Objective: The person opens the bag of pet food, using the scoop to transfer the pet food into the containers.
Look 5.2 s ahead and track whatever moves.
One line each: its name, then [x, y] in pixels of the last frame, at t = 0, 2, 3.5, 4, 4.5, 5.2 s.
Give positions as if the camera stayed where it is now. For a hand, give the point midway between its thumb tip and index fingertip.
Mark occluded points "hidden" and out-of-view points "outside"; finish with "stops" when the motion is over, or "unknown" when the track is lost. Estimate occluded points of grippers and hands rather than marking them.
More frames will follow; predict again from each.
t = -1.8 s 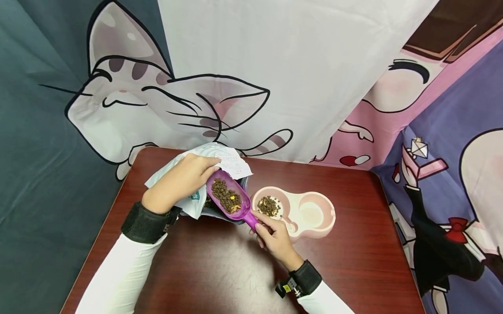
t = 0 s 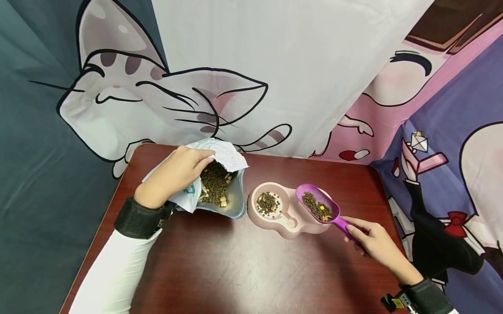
purple plastic scoop: [327, 211] [342, 207] [347, 192] [345, 197] [343, 201] [342, 201]
right hand: [337, 223] [344, 216] [348, 203] [345, 208] [340, 213] [337, 217]

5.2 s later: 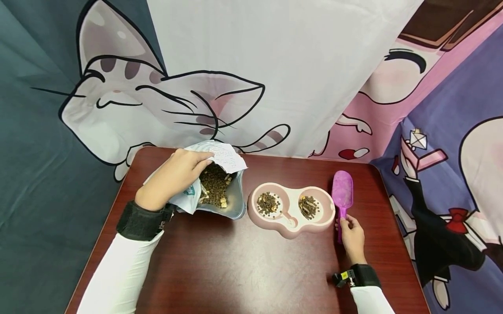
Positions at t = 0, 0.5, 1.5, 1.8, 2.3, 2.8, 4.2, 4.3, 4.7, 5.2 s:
teal and white pet food bag: [196, 181] [196, 180] [196, 181] [197, 181] [198, 184] [203, 195] [198, 198] [197, 204] [197, 224] [198, 235]
left hand: [206, 158] [206, 158] [207, 158] [208, 160] [209, 167] [208, 172] [171, 207] [161, 209] [142, 214] [139, 221]
right hand: [337, 216] [339, 217] [285, 187] [237, 192] [234, 205] [237, 217] [231, 177] [231, 179] [234, 196] [242, 213]

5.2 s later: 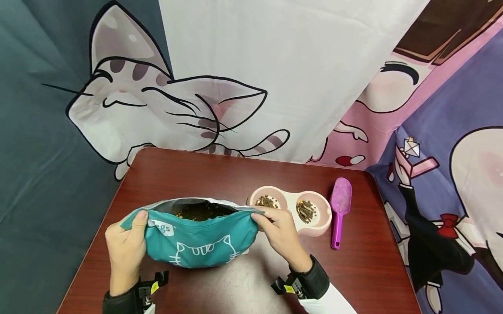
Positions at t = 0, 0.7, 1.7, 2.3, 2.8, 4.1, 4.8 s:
teal and white pet food bag: [200, 233] [205, 217] stops
left hand: [143, 217] [154, 185] [146, 183] [156, 182] [160, 184] [181, 185] [171, 185]
right hand: [243, 212] [239, 188] [247, 186] [246, 186] [246, 187] [241, 185] [234, 189]

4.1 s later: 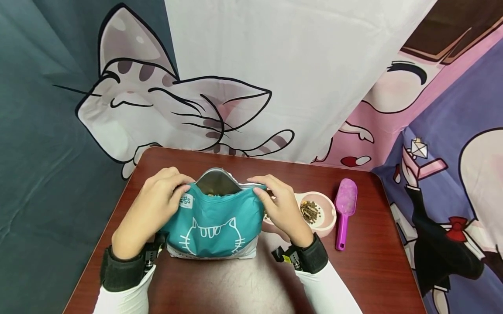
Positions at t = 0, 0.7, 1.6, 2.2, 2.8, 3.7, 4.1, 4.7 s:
left hand: [185, 185] [176, 185] [173, 189] [173, 191] [176, 194] [188, 194] stops
right hand: [245, 185] [238, 190] [234, 195] [226, 196] [223, 195] [224, 195] [227, 196] [216, 198]

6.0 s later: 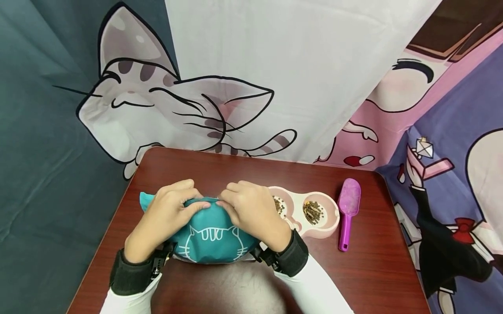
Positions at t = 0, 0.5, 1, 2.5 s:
left hand: [200, 207] [192, 205] [191, 207] [182, 209]
right hand: [212, 201] [213, 202] [202, 202] [187, 207]

